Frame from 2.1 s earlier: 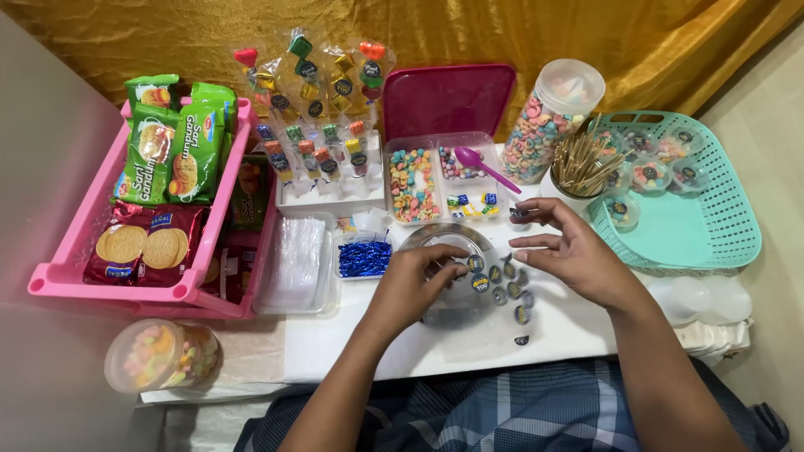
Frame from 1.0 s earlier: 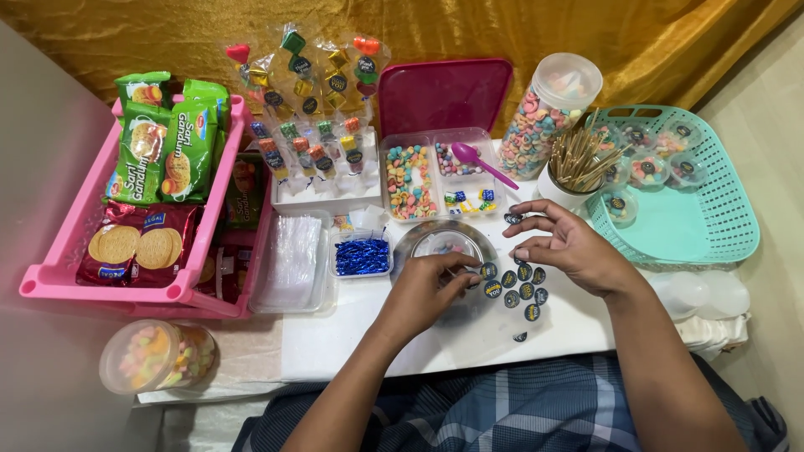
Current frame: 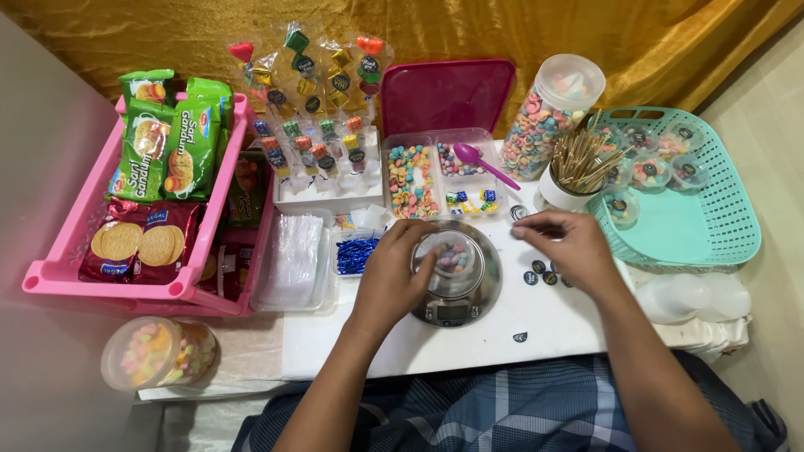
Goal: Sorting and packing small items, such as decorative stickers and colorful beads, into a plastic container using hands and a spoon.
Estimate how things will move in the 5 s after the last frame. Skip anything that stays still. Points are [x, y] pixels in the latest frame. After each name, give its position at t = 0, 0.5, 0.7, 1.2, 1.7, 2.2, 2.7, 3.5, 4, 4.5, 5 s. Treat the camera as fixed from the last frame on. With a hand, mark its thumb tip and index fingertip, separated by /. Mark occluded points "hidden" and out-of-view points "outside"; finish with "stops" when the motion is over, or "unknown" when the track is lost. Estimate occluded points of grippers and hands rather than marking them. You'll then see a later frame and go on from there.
single round dark sticker: [516, 231] [466, 250] [462, 253] [456, 253] [457, 251] [458, 251] [461, 243] [458, 250] stops
small lidded clear cup of colorful beads: [451, 261] [450, 257] [452, 257] [455, 254] stops
left hand: [435, 252]/[438, 228] [467, 271]/[429, 211] [465, 275]/[436, 210] [466, 275]/[456, 212] [468, 275]/[460, 220] [466, 276]/[461, 224] [465, 260]/[442, 198] [445, 243]/[448, 221] [454, 246]/[450, 225] [461, 265]/[457, 226] [453, 254]/[450, 223]
right hand: [517, 234]/[516, 224] [472, 248]/[469, 238] [468, 250]/[465, 240] [466, 250]/[463, 243] [467, 249]/[463, 243] [467, 251]/[464, 244] [468, 241]/[473, 216] [462, 252]/[461, 220] [459, 257]/[459, 227] [463, 248]/[467, 227] [468, 248]/[463, 228]

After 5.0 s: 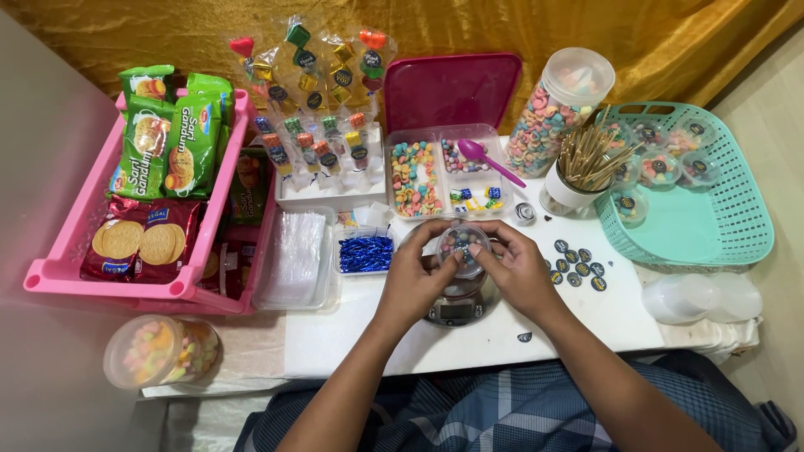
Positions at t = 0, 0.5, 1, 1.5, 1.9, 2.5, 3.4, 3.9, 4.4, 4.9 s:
left hand: [457, 254]/[454, 222] [456, 248]/[454, 226] [455, 247]/[450, 228] [463, 265]/[460, 227] [455, 250]/[455, 228] [454, 255]/[449, 227] [456, 252]/[450, 231] [463, 266]/[462, 230] [469, 273]/[460, 235] [450, 245]/[450, 223]
right hand: [473, 247]/[468, 227] [465, 257]/[466, 228] [459, 260]/[454, 231] [466, 251]/[467, 229] [463, 260]/[462, 229] [466, 251]/[459, 231] [454, 274]/[458, 239] [466, 256]/[468, 238] [459, 259]/[466, 245] [444, 287]/[458, 213]

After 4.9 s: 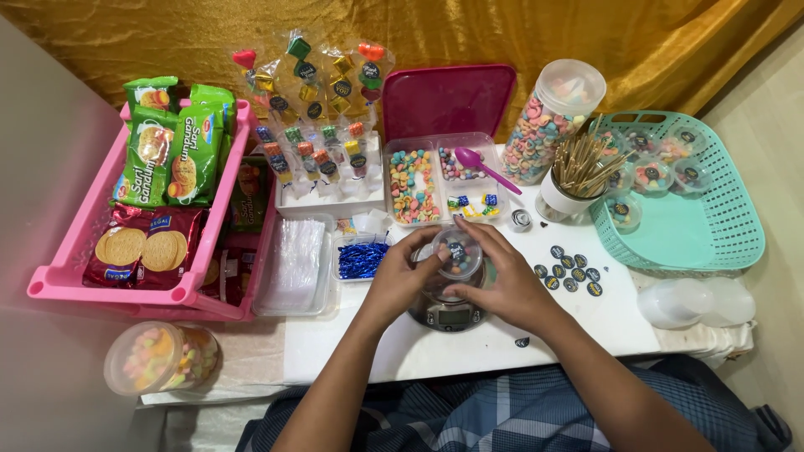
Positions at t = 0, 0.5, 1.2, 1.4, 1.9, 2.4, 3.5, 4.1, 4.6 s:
single round dark sticker: [457, 252] [554, 232] [664, 209] [662, 209] [662, 209] [681, 214] [657, 204] stops
small lidded clear cup of colorful beads: [457, 256] [636, 170] [664, 211] [660, 210] [660, 210] [678, 215] [659, 208] stops
left hand: [449, 251]/[449, 229] [432, 245]/[435, 248] [460, 265]/[463, 264] [463, 264]/[467, 259] [465, 269]/[470, 265] [469, 272]/[471, 276] stops
right hand: [444, 291]/[457, 219] [598, 182]/[659, 142] [646, 210]/[704, 194] [681, 207]/[708, 197] [675, 223]/[720, 197] [700, 223]/[703, 210] [662, 224]/[644, 206] [658, 227]/[635, 209] [698, 222]/[673, 198]

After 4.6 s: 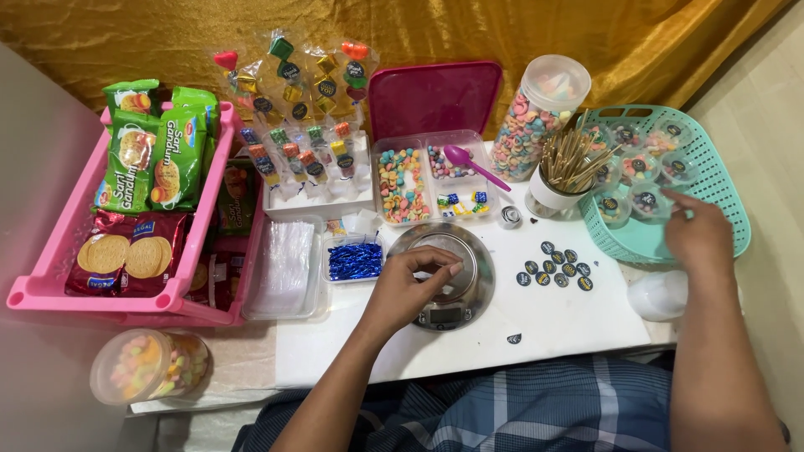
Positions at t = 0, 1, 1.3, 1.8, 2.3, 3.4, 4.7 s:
empty clear cup with hinged lid: [658, 295] [662, 294] [664, 296] [725, 275] [601, 278] [406, 224] [370, 209]
left hand: [459, 266]/[461, 271] [453, 264]/[461, 265] [453, 265]/[462, 267] [459, 277]/[465, 273] [475, 285]/[481, 283] [427, 243]/[397, 210] [394, 224]/[353, 192]
right hand: [686, 214]/[661, 191] [661, 293]/[674, 261] [675, 291]/[679, 262] [706, 278]/[716, 249] [588, 306]/[639, 293] [477, 237]/[478, 232] [485, 178]/[475, 164]

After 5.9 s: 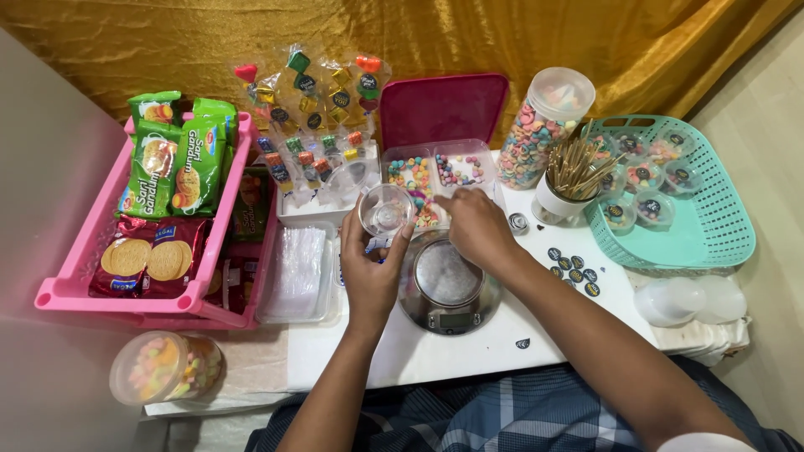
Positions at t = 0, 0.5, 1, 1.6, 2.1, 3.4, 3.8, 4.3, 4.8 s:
empty clear cup with hinged lid: [386, 212] [381, 212] [380, 211] [380, 209] [380, 209] [379, 207] [371, 205] stops
purple plastic spoon: [445, 201] [431, 215] [445, 171] [430, 196] [439, 223] [433, 196] [437, 199] [434, 206] [431, 206]
left hand: [407, 227]/[362, 193] [405, 226]/[358, 192] [403, 225]/[356, 191] [401, 224]/[356, 191] [404, 225]/[358, 191] [401, 221]/[355, 188] [394, 219]/[349, 189] stops
right hand: [461, 219]/[437, 205] [449, 231]/[432, 217] [457, 197]/[443, 179] [458, 213]/[437, 198] [465, 238]/[444, 228] [462, 218]/[441, 201] [473, 223]/[448, 204] [467, 228]/[444, 212] [459, 224]/[437, 209]

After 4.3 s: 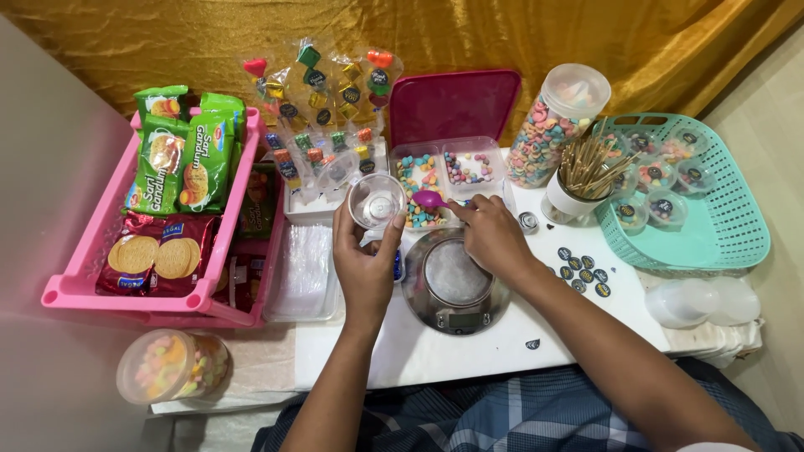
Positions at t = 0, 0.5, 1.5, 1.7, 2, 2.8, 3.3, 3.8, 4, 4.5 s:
empty clear cup with hinged lid: [377, 202] [378, 202] [386, 204] [389, 204] [392, 204] [394, 203] [394, 204] [398, 205] stops
purple plastic spoon: [443, 203] [440, 203] [443, 194] [448, 211] [445, 207] [439, 181] [451, 180] [449, 181] stops
left hand: [400, 216]/[352, 184] [402, 216]/[355, 185] [408, 218]/[362, 185] [412, 220]/[362, 183] [413, 220]/[364, 186] [414, 220]/[368, 186] [414, 223]/[368, 185] [417, 225]/[373, 189] stops
right hand: [475, 226]/[452, 210] [467, 222]/[444, 206] [472, 213]/[450, 199] [482, 227]/[457, 215] [470, 225]/[448, 210] [460, 195]/[442, 186] [467, 191]/[454, 179] [467, 196]/[453, 184] [468, 198]/[456, 186] [473, 198]/[460, 187]

